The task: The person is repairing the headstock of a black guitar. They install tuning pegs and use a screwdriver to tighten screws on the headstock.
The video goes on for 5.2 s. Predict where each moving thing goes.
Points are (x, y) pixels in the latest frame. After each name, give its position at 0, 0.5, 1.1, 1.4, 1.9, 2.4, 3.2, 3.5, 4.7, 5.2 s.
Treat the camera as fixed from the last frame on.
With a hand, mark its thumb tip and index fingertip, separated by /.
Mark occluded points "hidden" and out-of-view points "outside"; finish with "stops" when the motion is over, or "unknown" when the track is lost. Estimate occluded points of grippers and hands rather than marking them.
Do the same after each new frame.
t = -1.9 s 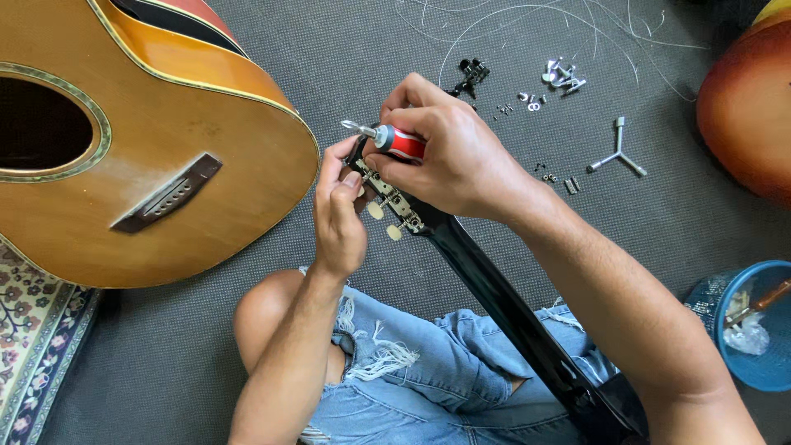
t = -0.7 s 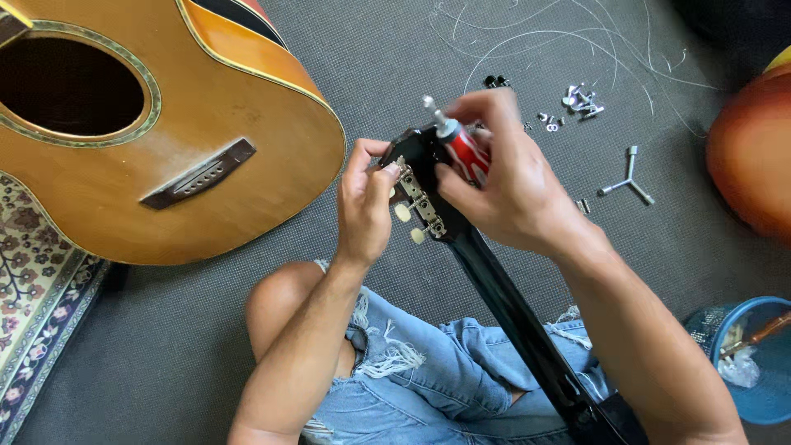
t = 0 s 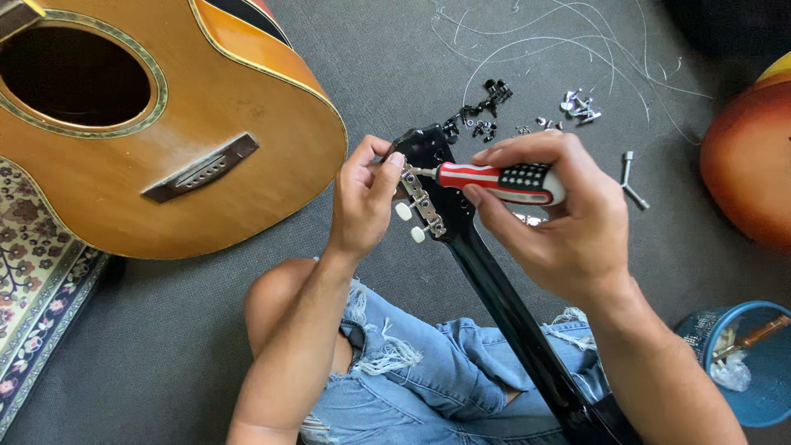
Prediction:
black guitar: (519, 324) (516, 322) (518, 322) (518, 322) (519, 324) (512, 326) (511, 328) (511, 330) (517, 339) (514, 340)
stars-and-stripes screwdriver: (492, 180) (480, 181) (480, 179) (468, 179) (457, 164) (431, 179) (412, 176) (409, 175) hidden (408, 181)
tuning peg strip with white knobs: (420, 200) (420, 201) (420, 201) (419, 199) (421, 195) (412, 200) (414, 202) (409, 200) (415, 217) (409, 210)
left hand: (400, 156)/(397, 171) (400, 157)/(398, 171) (398, 157)/(398, 172) (388, 151)/(392, 176) (394, 168)/(414, 146) (380, 177)/(392, 185) (383, 176)/(408, 168) (382, 174)/(409, 162) (393, 167)/(412, 174) (385, 171)/(394, 185)
right hand: (470, 190)/(494, 160) (459, 187)/(480, 167) (460, 183)/(481, 167) (452, 187)/(464, 170) (448, 177)/(447, 161) (425, 191)/(415, 174) (406, 191)/(421, 173) (410, 197)/(418, 167) (383, 172)/(419, 165) (399, 204)/(426, 177)

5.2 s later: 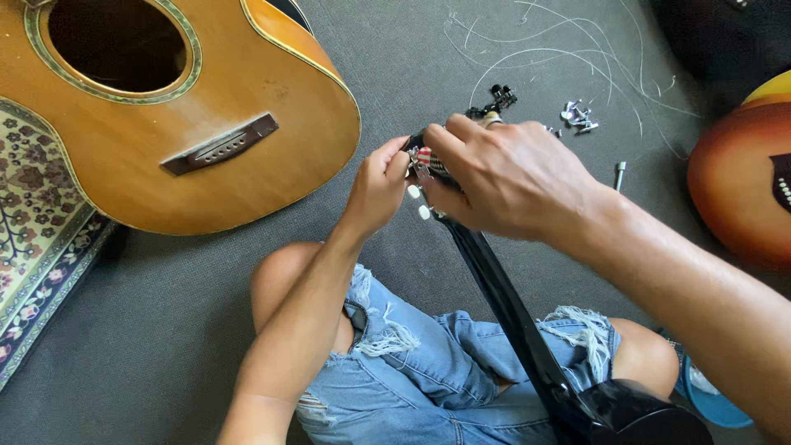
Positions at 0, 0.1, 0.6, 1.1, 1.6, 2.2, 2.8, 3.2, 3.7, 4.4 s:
stars-and-stripes screwdriver: (430, 161) (431, 164) (436, 147) (426, 158) (430, 127) (438, 132) (436, 131) (431, 128) (427, 144) (433, 141)
left hand: (403, 155)/(410, 169) (404, 155)/(410, 170) (403, 155)/(426, 161) (406, 152)/(428, 148) (402, 154)/(412, 132) (403, 152)/(427, 158) (401, 154)/(407, 135) (402, 154)/(430, 152) (403, 155)/(426, 151) (402, 155)/(429, 144)
right hand: (420, 182)/(447, 158) (436, 180)/(448, 162) (427, 146)/(458, 129) (434, 163)/(433, 157) (410, 138)/(437, 112) (417, 142)/(451, 118) (413, 141)/(454, 121) (411, 130)/(449, 121) (420, 159)/(430, 130) (423, 154)/(444, 123)

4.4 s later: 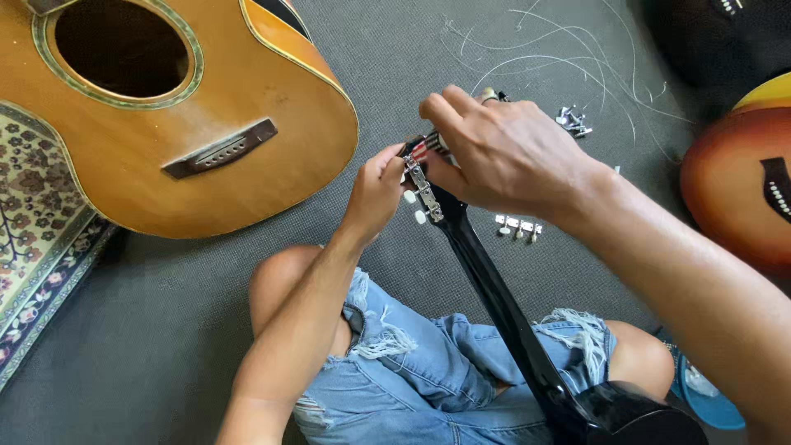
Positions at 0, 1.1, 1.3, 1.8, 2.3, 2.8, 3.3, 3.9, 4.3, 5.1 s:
stars-and-stripes screwdriver: (430, 145) (431, 149) (428, 140) (416, 147) (425, 140) (422, 147) (426, 151) (425, 149) (426, 153) (422, 162)
right hand: (420, 156)/(441, 127) (425, 161)/(436, 136) (410, 144)/(449, 135) (408, 156)/(414, 127) (406, 142)/(442, 131) (420, 155)/(436, 134) (420, 163)/(434, 148) (413, 156)/(432, 145) (418, 166)/(432, 151) (420, 170)/(428, 150)

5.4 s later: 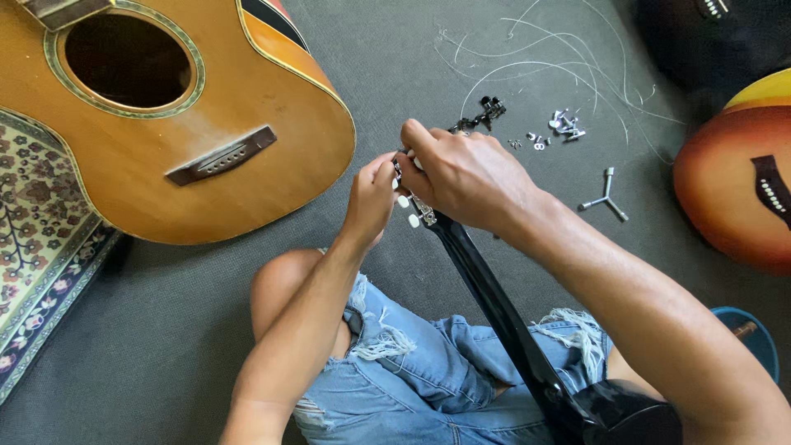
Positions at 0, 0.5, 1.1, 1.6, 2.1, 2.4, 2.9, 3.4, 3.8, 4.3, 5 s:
black guitar: (509, 323) (510, 324) (511, 320) (511, 319) (523, 318) (530, 316) (532, 316) (524, 312) (526, 308) (525, 310) (531, 319)
stars-and-stripes screwdriver: (413, 158) (418, 159) (469, 150) (541, 298) (513, 311) (517, 309) (518, 314) stops
tuning peg strip with white knobs: (417, 199) (416, 198) (421, 190) (428, 191) (428, 191) (434, 190) (436, 190) (431, 189) stops
left hand: (396, 167)/(417, 152) (396, 167)/(413, 151) (400, 165)/(411, 151) (408, 155)/(411, 139) (413, 156)/(425, 140) (427, 166)/(425, 138) (424, 161)/(433, 138) (413, 167)/(422, 136) (425, 183)/(425, 135) (421, 187)/(420, 135) (424, 188)/(428, 143)
right hand: (407, 165)/(415, 152) (406, 164)/(417, 152) (493, 157)/(480, 122) (567, 309)/(537, 291) (532, 318)/(509, 303) (539, 316)/(513, 305) (538, 320)/(513, 307) (538, 331)/(512, 313) (533, 330)/(509, 312) stops

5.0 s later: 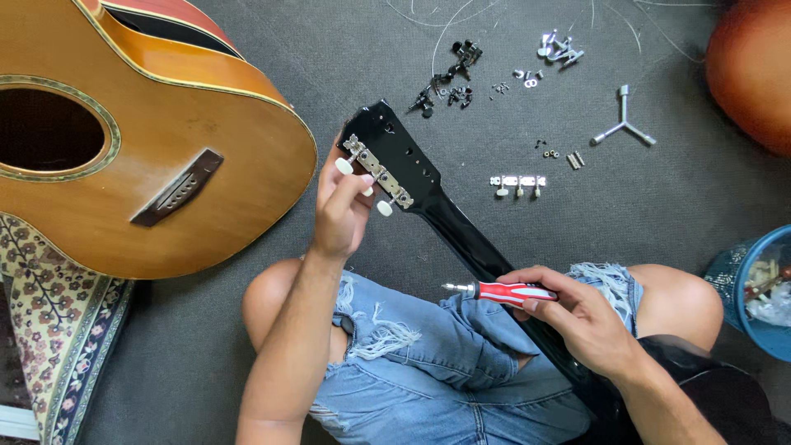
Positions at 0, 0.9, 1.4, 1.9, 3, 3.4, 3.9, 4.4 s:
black guitar: (514, 297) (547, 330) (511, 288) (481, 257) (490, 272) (485, 280) (482, 291) (478, 293)
stars-and-stripes screwdriver: (507, 293) (588, 149) (521, 80) (517, 75) (505, 78) (438, 108) (431, 114) (427, 134)
tuning peg strip with white knobs: (378, 172) (382, 170) (377, 162) (372, 157) (381, 170) (379, 181) (374, 186) (371, 184)
left hand: (370, 177)/(365, 126) (377, 159)/(374, 134) (379, 143)/(379, 109) (363, 141)/(368, 100) (367, 138)/(385, 120) (390, 137)/(387, 117) (390, 141)/(383, 128) (369, 133)/(374, 127)
right hand: (523, 302)/(501, 283) (583, 174)/(571, 165) (511, 93)/(515, 86) (512, 89)/(514, 83) (486, 91)/(487, 94) (406, 138)/(407, 135) (399, 135)/(402, 139) (426, 154)/(429, 118)

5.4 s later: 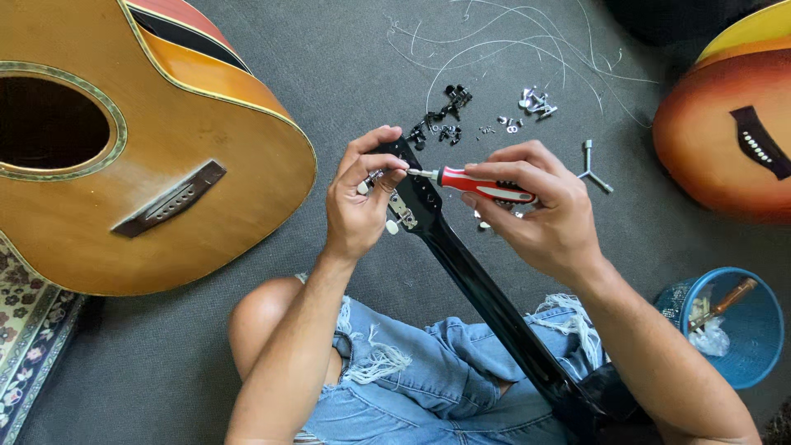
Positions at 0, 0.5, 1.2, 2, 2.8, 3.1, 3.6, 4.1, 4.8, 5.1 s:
stars-and-stripes screwdriver: (477, 184) (484, 175) (494, 185) (444, 194) (402, 201) (385, 196) (386, 196) (383, 190) stops
tuning peg strip with white knobs: (399, 206) (400, 207) (393, 201) (390, 201) (388, 202) (388, 202) (388, 201) (386, 203) (375, 206) (379, 199)
small screw: (407, 171) (408, 167) (410, 184) (387, 190) hidden hidden hidden hidden hidden hidden
left hand: (405, 169)/(406, 166) (403, 169)/(406, 162) (367, 157)/(376, 121) (359, 156)/(380, 124) (360, 159)/(377, 126) (363, 160)/(375, 128) (364, 162)/(376, 129) stops
right hand: (468, 194)/(470, 168) (470, 191)/(491, 161) (482, 198)/(512, 162) (436, 206)/(449, 181) (407, 213)/(393, 196) (388, 202)/(382, 185) (396, 206)/(389, 189) (378, 197)/(393, 171) (364, 203)/(385, 193) (380, 200)/(384, 172)

